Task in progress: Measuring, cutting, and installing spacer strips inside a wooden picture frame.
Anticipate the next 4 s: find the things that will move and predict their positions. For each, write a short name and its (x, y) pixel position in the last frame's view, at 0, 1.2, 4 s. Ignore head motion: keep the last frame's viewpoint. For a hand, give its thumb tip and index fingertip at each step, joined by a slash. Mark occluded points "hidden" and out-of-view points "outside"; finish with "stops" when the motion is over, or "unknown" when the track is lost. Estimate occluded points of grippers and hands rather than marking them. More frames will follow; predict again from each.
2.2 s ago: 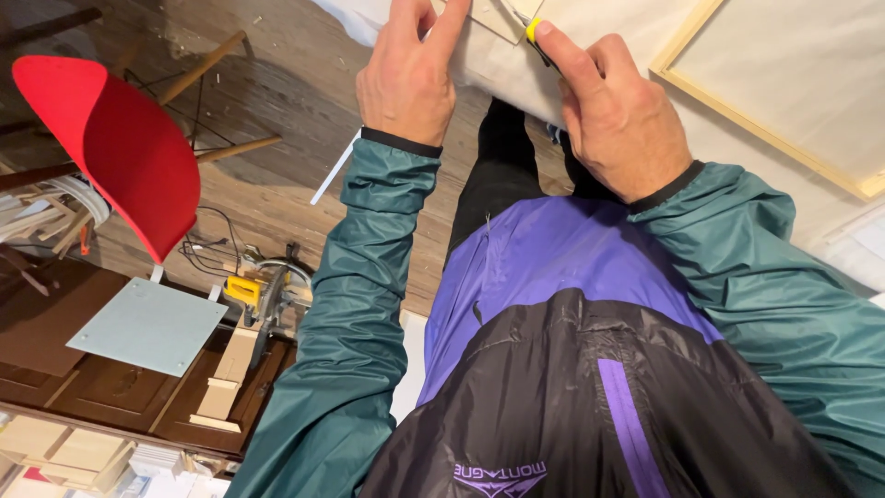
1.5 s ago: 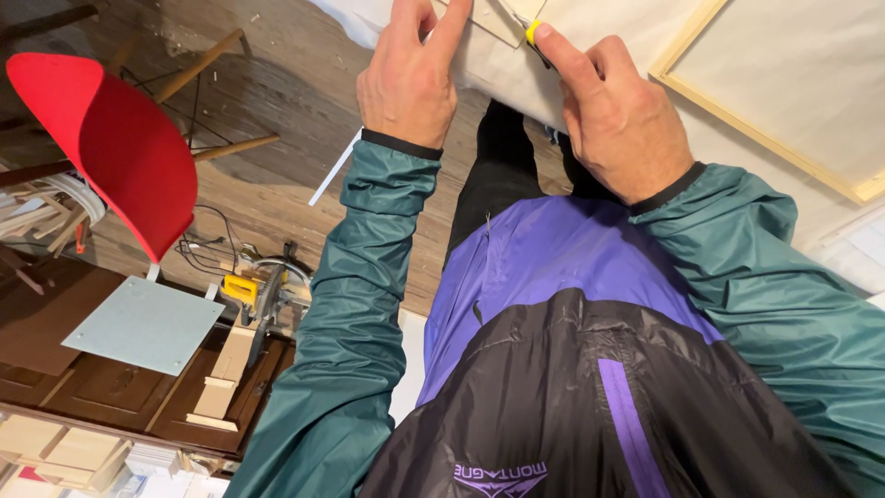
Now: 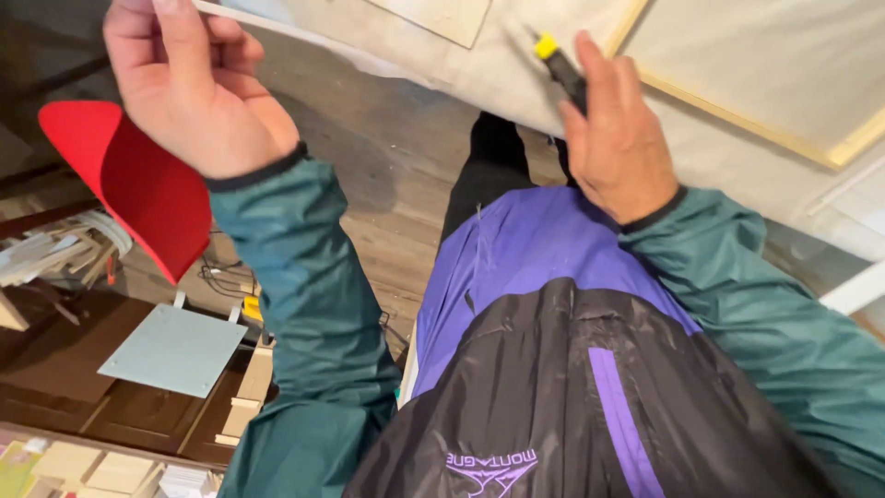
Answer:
yellow and black utility knife: (560, 69) (534, 35) (535, 51)
white spacer strip: (277, 26) (292, 36) hidden
left hand: (170, 11)/(180, 4) (229, 68)/(233, 55) unknown
right hand: (563, 121)/(577, 47) (550, 82)/(548, 9) (544, 138)/(547, 65)

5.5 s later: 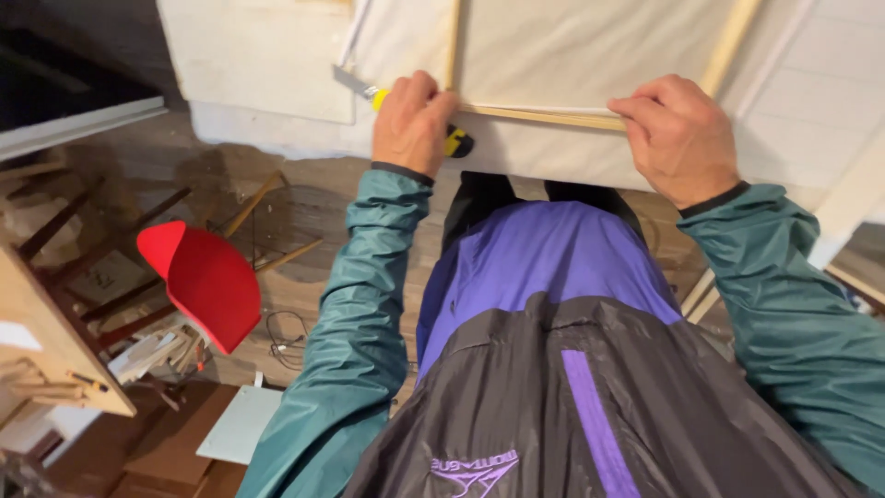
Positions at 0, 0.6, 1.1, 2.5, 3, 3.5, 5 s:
yellow and black utility knife: (408, 113) (408, 113) (431, 118) (858, 126) (829, 113) (831, 111) (637, 263)
white spacer strip: (532, 109) (559, 112) (575, 112) (567, 108) (564, 110) (564, 108) (538, 98)
left hand: (446, 113)/(453, 106) (453, 98)/(453, 96) (438, 114)/(439, 105) (555, 154)/(570, 119) (549, 160)/(572, 116) (547, 158)/(570, 119) (588, 101)/(611, 78)
right hand: (633, 116)/(623, 111) (688, 146)/(694, 126) (790, 111)/(791, 105) (785, 122)/(791, 104) (765, 109)/(769, 96) (765, 110)/(769, 94) (614, 270)/(617, 259)

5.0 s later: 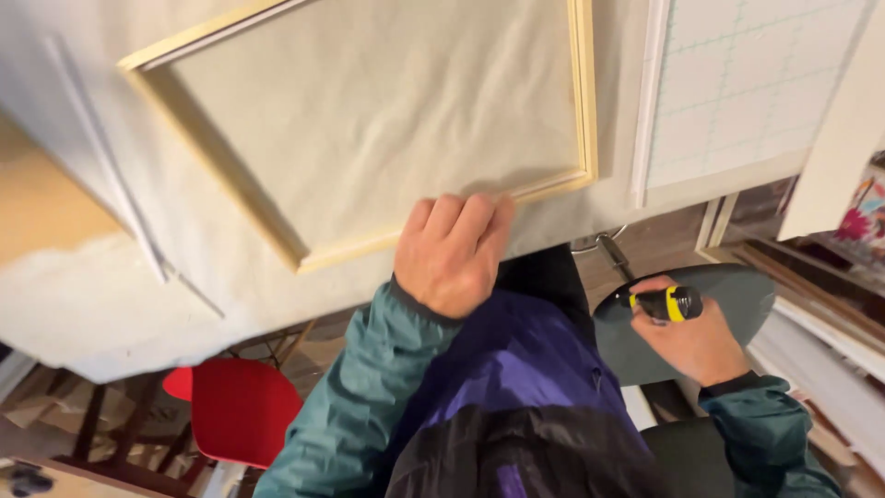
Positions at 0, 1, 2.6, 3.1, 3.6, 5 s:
yellow and black utility knife: (661, 303) (678, 377) (756, 142) stops
wooden picture frame: (387, 111) (387, 111) (387, 111) (387, 111) (387, 111) (364, 178)
white spacer strip: (445, 221) (462, 245) (495, 209) (495, 209) (495, 209) hidden
left hand: (496, 230)/(510, 198) (519, 275)/(523, 260) (404, 318)/(397, 314) (387, 306)/(382, 303) (266, 279)/(253, 275) (204, 173)/(158, 170)
right hand: (638, 312)/(639, 294) (646, 371)/(640, 346) outside unknown

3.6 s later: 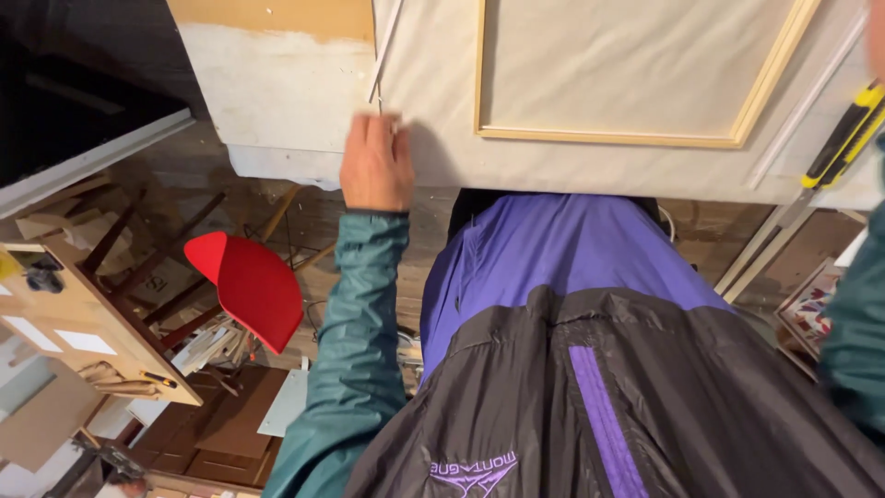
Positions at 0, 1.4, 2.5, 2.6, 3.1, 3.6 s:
wooden picture frame: (629, 58) (554, 56) (539, 75) stops
white spacer strip: (386, 50) hidden (601, 111) (574, 116) (558, 123) (546, 134)
left hand: (406, 128)/(400, 119) (413, 12)/outside (423, 92)/(448, 71) (427, 91)/(448, 73) (501, 129)/(517, 109) (553, 142)/(564, 129)
right hand: (820, 46)/(827, 47) (668, 42)/(685, 29) (659, 113)/(657, 111) (632, 120)/(627, 116) (612, 129)/(603, 123) (732, 137)/(763, 111)

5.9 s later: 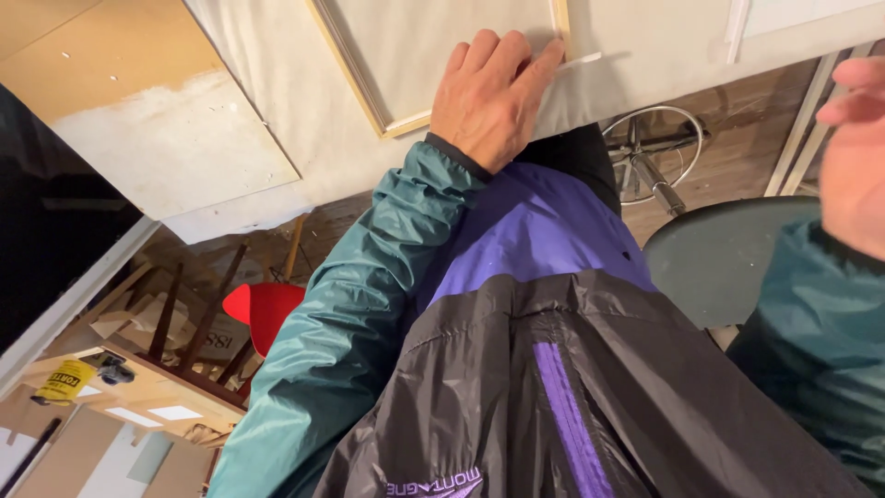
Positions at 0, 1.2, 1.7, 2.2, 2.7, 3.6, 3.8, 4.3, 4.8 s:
yellow and black utility knife: hidden hidden (618, 139) (577, 126) (572, 124) (567, 119) (564, 123) (557, 139) (660, 53)
white spacer strip: (498, 89) (470, 95) (490, 85) (490, 86) (484, 87) (486, 86) (485, 89) (476, 93) (473, 95)
left hand: (535, 82)/(556, 40) (532, 75)/(547, 34) (544, 73)/(557, 28) (555, 71)/(553, 23) (551, 72)/(546, 26) (550, 70)/(549, 29) (551, 68)/(547, 28) (541, 66)/(537, 34) (548, 71)/(534, 67)
right hand: outside/(854, 97) (584, 27)/(589, 31) (599, 155)/(626, 122) (555, 145)/(583, 109) (553, 143)/(580, 107) (550, 138)/(576, 112) (548, 141)/(575, 123) (543, 162)/(583, 137) (617, 60)/(646, 39)

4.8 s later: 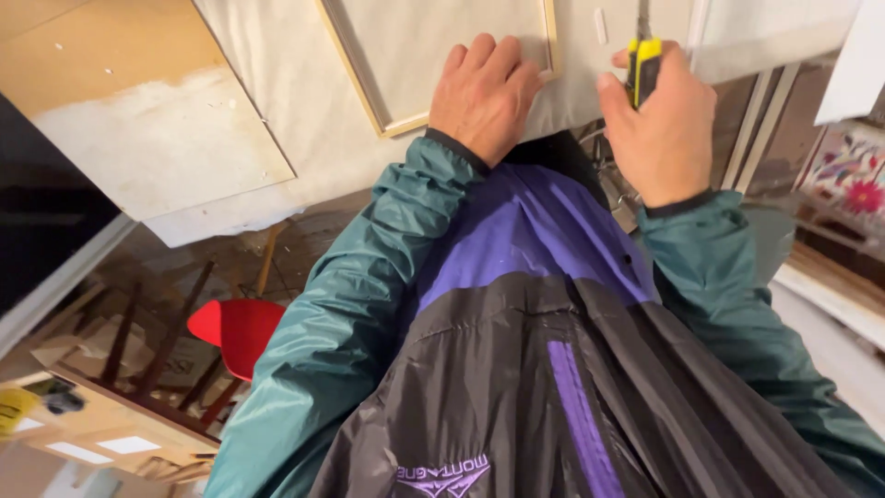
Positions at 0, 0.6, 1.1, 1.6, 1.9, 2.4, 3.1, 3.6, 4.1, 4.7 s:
yellow and black utility knife: (643, 65) (626, 27) (638, 26) (646, 2) outside (634, 98) (433, 155) (298, 163) (287, 164) (273, 153)
white spacer strip: (470, 100) (482, 94) (477, 102) (479, 95) (493, 86) (436, 133) (270, 218) (243, 199) stops
left hand: (540, 83)/(528, 78) (546, 81)/(543, 75) (543, 83)/(537, 84) (544, 85)/(533, 79) (555, 80)/(549, 72) (490, 87)/(478, 69) (299, 173)/(286, 165) (259, 167)/(241, 145) stops
right hand: (603, 76)/(629, 59) (593, 54)/(611, 38) (633, 48)/(613, 12) (631, 20)/(592, 32) outside (615, 80)/(618, 52) (422, 169)/(422, 130) (308, 174)/(264, 143) (302, 176)/(260, 150) (299, 170)/(259, 146)

